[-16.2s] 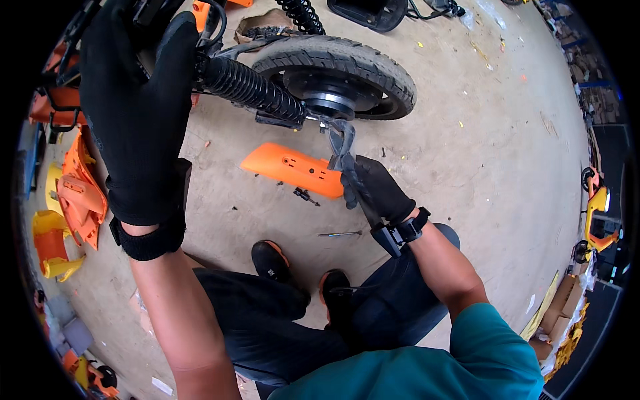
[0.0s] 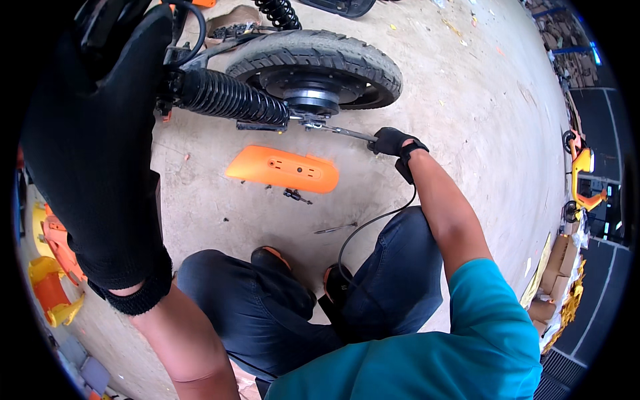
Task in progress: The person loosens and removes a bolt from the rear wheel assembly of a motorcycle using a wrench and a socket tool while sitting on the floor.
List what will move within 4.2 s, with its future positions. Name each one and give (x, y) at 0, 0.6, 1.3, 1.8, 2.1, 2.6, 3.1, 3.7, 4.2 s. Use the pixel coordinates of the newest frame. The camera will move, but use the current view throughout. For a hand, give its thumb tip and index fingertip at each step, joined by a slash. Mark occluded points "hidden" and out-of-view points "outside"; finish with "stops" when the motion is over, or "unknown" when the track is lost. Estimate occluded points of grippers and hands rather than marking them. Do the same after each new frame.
large steel adjustable wrench: (345, 132) (345, 139) (331, 136) (336, 131) (340, 133) (346, 129) (362, 125) (364, 132) (339, 138)
right hand: (369, 149)/(376, 147) (373, 152)/(381, 150) (360, 150)/(367, 156) (362, 147)/(368, 148) (363, 147)/(370, 148) (374, 148)/(385, 149) (392, 147)/(402, 144) (377, 122)/(382, 142) (330, 154)/(328, 153)

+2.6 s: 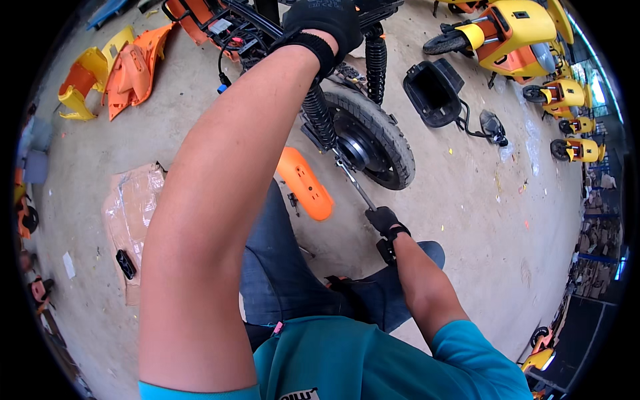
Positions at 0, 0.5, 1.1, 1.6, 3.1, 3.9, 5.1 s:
large steel adjustable wrench: (357, 186) (368, 188) (361, 182) (344, 172) (326, 132) (285, 159) (350, 196)
left hand: (350, 19)/(338, 15) (359, 7)/(352, 6) (356, 27)/(342, 19) (352, 35)/(327, 24) (391, 33)/(365, 8) (346, 38)/(307, 18) (359, 39)/(325, 30)
right hand: (365, 211)/(372, 219) (376, 216)/(385, 221) (373, 182)/(367, 195) (333, 176)/(332, 175) (304, 113)/(304, 115) (292, 150)/(285, 148) (356, 216)/(357, 215)

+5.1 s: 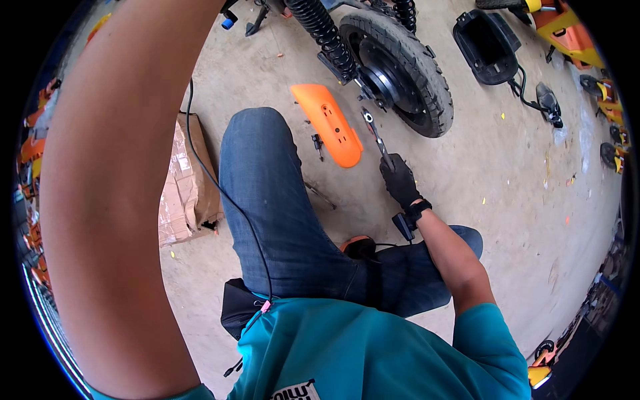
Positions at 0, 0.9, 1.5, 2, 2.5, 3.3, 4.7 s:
large steel adjustable wrench: (379, 140) (379, 120) (382, 123) (366, 126) (371, 132) stops
right hand: (383, 164)/(385, 163) (386, 143)/(388, 142) (389, 147)/(394, 160) (373, 151)/(380, 154) (374, 150)/(384, 154) (378, 151)/(385, 156) (382, 147)/(388, 156)

